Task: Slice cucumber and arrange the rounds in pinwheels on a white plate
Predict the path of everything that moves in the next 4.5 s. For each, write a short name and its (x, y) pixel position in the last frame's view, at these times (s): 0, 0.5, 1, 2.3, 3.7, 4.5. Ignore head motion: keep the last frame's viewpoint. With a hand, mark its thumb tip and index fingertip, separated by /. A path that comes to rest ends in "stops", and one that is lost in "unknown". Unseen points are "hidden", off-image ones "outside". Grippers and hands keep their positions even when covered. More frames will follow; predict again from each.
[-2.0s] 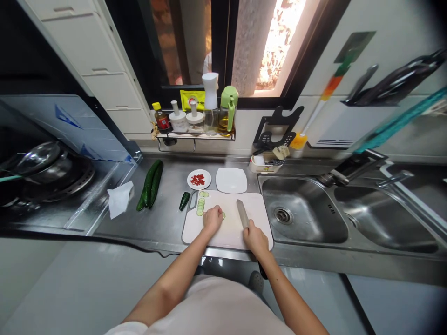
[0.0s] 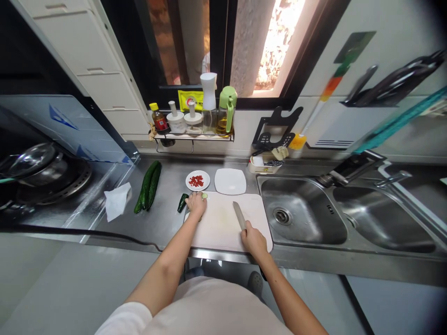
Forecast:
kitchen knife with black handle: (242, 221) (241, 220) (241, 221) (238, 229) (234, 227) (231, 225)
thin cucumber round: (205, 195) (206, 196) (220, 210) stops
left hand: (204, 198)/(203, 194) (203, 197)/(204, 194) (216, 208)/(218, 206) (215, 210)/(215, 208) stops
right hand: (246, 231)/(245, 226) (246, 230)/(245, 227) (245, 231)/(244, 227) (245, 237)/(243, 233) (242, 237)/(237, 231) (239, 234)/(235, 227)

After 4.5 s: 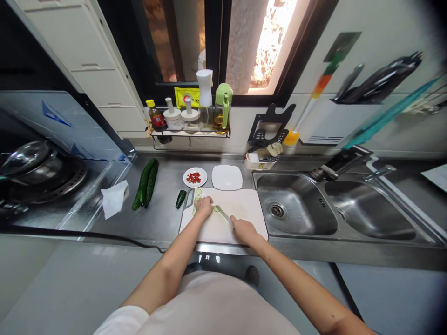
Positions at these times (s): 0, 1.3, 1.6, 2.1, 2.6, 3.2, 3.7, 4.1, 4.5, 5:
kitchen knife with black handle: (228, 219) (227, 218) (228, 218) (228, 215) (229, 216) (236, 222) (236, 216) stops
thin cucumber round: (217, 208) (217, 208) (217, 208) (217, 208) (217, 208) (217, 208) (217, 208) (218, 208) (221, 213) (198, 215)
left hand: (213, 206)/(212, 203) (213, 206)/(212, 203) (213, 206)/(212, 203) (213, 206)/(212, 203) (213, 206)/(212, 203) (215, 206)/(213, 204) (215, 208)/(214, 205) (216, 207)/(216, 207) (220, 212)/(218, 212) (198, 214)/(196, 215)
right hand: (236, 228)/(232, 221) (237, 226)/(232, 220) (237, 227)/(232, 221) (238, 221)/(233, 218) (239, 221)/(235, 218) (244, 229)/(242, 226) (241, 225)/(240, 220) stops

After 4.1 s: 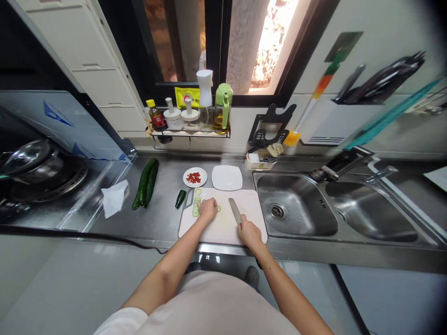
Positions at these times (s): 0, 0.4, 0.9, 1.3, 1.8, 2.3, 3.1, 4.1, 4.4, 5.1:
kitchen knife with black handle: (237, 217) (238, 216) (238, 215) (238, 214) (237, 215) (236, 215) (236, 216) (234, 226) stops
thin cucumber round: (218, 208) (221, 213) (198, 215) (197, 215) (196, 217) (196, 217) (196, 217) (196, 217) hidden hidden
thin cucumber round: hidden (199, 191) (199, 191) (199, 191) (199, 191) (200, 190) (219, 210) stops
left hand: (216, 207)/(216, 207) (220, 212)/(218, 212) (198, 214)/(196, 215) (195, 212)/(194, 209) (199, 193)/(197, 190) (201, 191)/(201, 191) (215, 208)/(217, 207) (213, 207)/(213, 203) stops
right hand: (242, 225)/(241, 220) (242, 224)/(242, 220) (242, 225)/(242, 220) (242, 225)/(241, 220) (241, 225)/(240, 221) (241, 226)/(240, 221) (241, 225)/(239, 220) (241, 235)/(238, 230) (241, 235)/(238, 230) (241, 233)/(236, 227)

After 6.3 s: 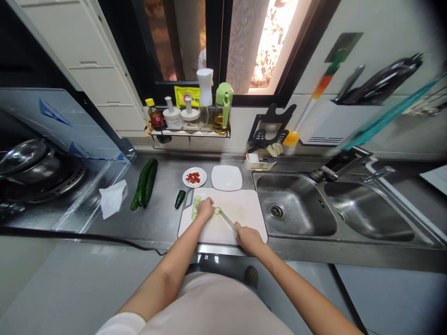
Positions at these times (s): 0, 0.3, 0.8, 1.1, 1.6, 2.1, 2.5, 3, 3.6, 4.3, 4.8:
thin cucumber round: (217, 210) (217, 210) (217, 210) (217, 210) (217, 210) (217, 210) (217, 210) (217, 210) (219, 211) (210, 221) (196, 220)
left hand: (213, 207)/(213, 204) (213, 207)/(213, 204) (213, 207)/(213, 204) (213, 207)/(213, 204) (213, 207)/(213, 204) (213, 207)/(213, 204) (212, 207)/(213, 204) (214, 209)/(215, 206) (215, 209)/(216, 208) (210, 220)/(207, 221) (194, 220)/(193, 219)

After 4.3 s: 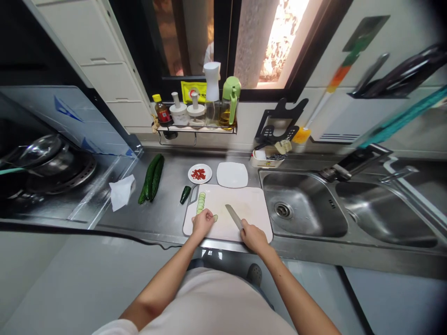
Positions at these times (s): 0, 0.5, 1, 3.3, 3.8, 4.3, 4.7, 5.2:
kitchen knife with black handle: (237, 221) (245, 219) (260, 222) hidden (261, 213) stops
square white plate: (232, 175) (232, 175) (232, 175) (234, 174) (232, 192) (229, 204) stops
thin cucumber round: (214, 218) (201, 215) (200, 216) hidden hidden (200, 215) stops
left hand: (215, 216)/(212, 217) (199, 216)/(198, 215) (196, 216)/(195, 213) (219, 185)/(219, 184) (215, 207)/(214, 204) (212, 218)/(210, 215) (212, 221)/(211, 217) (212, 222)/(211, 218)
right hand: (244, 230)/(243, 226) (249, 227)/(249, 224) (261, 217)/(261, 215) (244, 187)/(245, 185) (246, 208)/(250, 205) (244, 219)/(248, 216) (245, 223)/(249, 219) (244, 224)/(249, 219)

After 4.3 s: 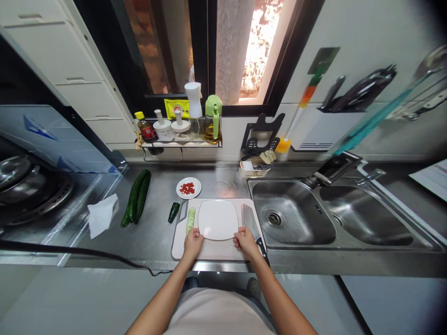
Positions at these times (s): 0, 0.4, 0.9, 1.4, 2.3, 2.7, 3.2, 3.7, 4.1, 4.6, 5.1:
thin cucumber round: (189, 231) (189, 231) (189, 231) (189, 231) (191, 234) (208, 225) (212, 221) (214, 219) (214, 215) (217, 215) (217, 211)
left hand: (202, 235)/(200, 232) (202, 238)/(201, 235) (202, 240)/(201, 236) (187, 240)/(186, 236) (190, 234)/(188, 232) (207, 224)/(205, 222) (209, 220)/(205, 218) (213, 215)/(214, 220) (215, 217)/(213, 220) (217, 215)/(215, 216) (217, 214)/(215, 215)

